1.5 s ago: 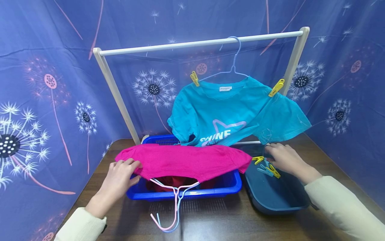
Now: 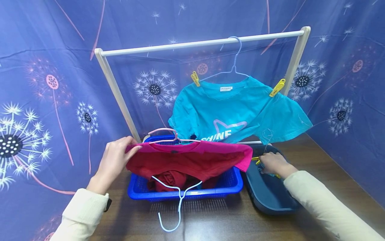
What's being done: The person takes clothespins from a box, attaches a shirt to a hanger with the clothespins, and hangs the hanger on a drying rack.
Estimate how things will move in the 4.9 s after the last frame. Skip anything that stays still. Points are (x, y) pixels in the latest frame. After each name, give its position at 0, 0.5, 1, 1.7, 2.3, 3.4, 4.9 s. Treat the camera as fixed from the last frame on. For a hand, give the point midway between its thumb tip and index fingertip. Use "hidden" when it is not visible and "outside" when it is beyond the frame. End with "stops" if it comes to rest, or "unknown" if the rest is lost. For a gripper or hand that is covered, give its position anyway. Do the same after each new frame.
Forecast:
pink wire hanger: (177, 138) (176, 131) (176, 127) (177, 126) (176, 124) stops
light blue clothespin: hidden hidden hidden hidden (257, 139) (231, 132) (227, 134)
left hand: (140, 147) (139, 145) (141, 142) (141, 141) (142, 140) stops
right hand: (266, 170) (267, 172) (266, 172) (261, 157) (261, 136) (240, 131) (233, 134)

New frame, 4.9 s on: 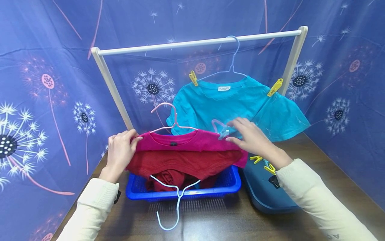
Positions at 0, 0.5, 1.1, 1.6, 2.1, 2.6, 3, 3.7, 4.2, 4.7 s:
yellow clothespin: (256, 159) (256, 159) (256, 159) (256, 159) hidden hidden hidden hidden (256, 156) (255, 146)
left hand: (141, 139) (142, 138) (142, 138) (142, 139) (141, 138) (138, 137) (134, 137) stops
right hand: (231, 133) (246, 133) (260, 149) (261, 159) (258, 161) (257, 161) (257, 164) (258, 163) (258, 156) (258, 147)

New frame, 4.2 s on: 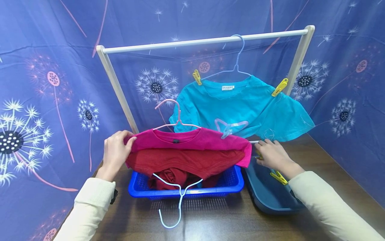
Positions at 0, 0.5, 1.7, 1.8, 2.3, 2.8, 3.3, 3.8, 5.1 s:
pink T-shirt: (191, 142) (191, 142) (191, 142) (191, 142) (190, 142) (172, 143) (152, 142) (203, 133) (201, 138)
yellow clothespin: (259, 156) (258, 146) (236, 116) (231, 116) (204, 124) (178, 135) (156, 134) (146, 127) hidden
right hand: (261, 156) (261, 147) (240, 118) (236, 117) (208, 125) (182, 136) (159, 135) (147, 126) (136, 126)

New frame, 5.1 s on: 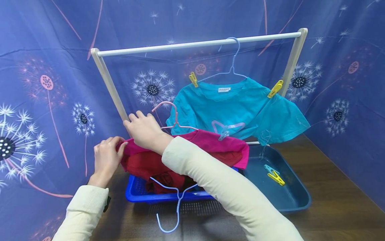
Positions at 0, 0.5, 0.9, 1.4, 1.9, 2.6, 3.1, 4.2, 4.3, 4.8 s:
pink T-shirt: (199, 141) (198, 141) (198, 141) (198, 141) (193, 140) (206, 142) (187, 145) (187, 145) (187, 145) (187, 142)
right hand: (132, 130) (132, 128) (134, 132) (135, 132) (139, 139) (166, 150) (205, 140) (235, 142) (235, 142) (237, 138)

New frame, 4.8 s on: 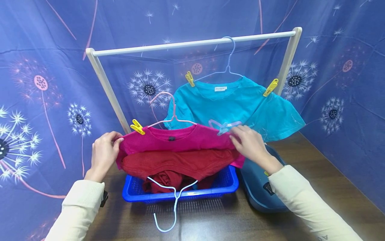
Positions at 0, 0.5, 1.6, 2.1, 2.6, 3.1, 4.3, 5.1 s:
pink T-shirt: (183, 141) (184, 136) (190, 118) (195, 113) (195, 115) (197, 118) stops
pink wire hanger: (174, 116) (180, 103) (190, 67) (196, 62) (196, 64) (196, 68) stops
light blue clothespin: (223, 131) (228, 119) (242, 88) (246, 84) (245, 86) (245, 89) (243, 93) (243, 93)
yellow clothespin: (138, 127) (141, 114) (150, 81) (156, 74) (157, 77) (160, 82) stops
left hand: (123, 138) (124, 126) (132, 93) (136, 85) (139, 90) (146, 96) (144, 125) (136, 153)
right hand: (234, 136) (240, 126) (255, 96) (261, 91) (259, 93) (259, 96) (265, 105) (292, 128)

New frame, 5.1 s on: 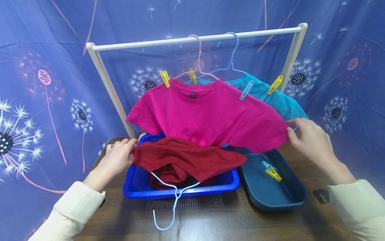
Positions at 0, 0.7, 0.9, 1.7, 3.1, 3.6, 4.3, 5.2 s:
light blue wire hanger: (177, 196) (177, 196) (177, 196) (178, 194) (178, 147) (177, 135) (178, 129) (178, 125)
yellow clothespin: (273, 174) (273, 174) (273, 174) (271, 171) (268, 176) (268, 175) (269, 173) (249, 159)
left hand: (137, 150) (139, 160) (139, 160) (137, 161) (133, 168) (134, 165) (133, 161) (132, 157)
right hand: (295, 126) (286, 156) (282, 159) (273, 171) (274, 178) (274, 179) (274, 176) (255, 162)

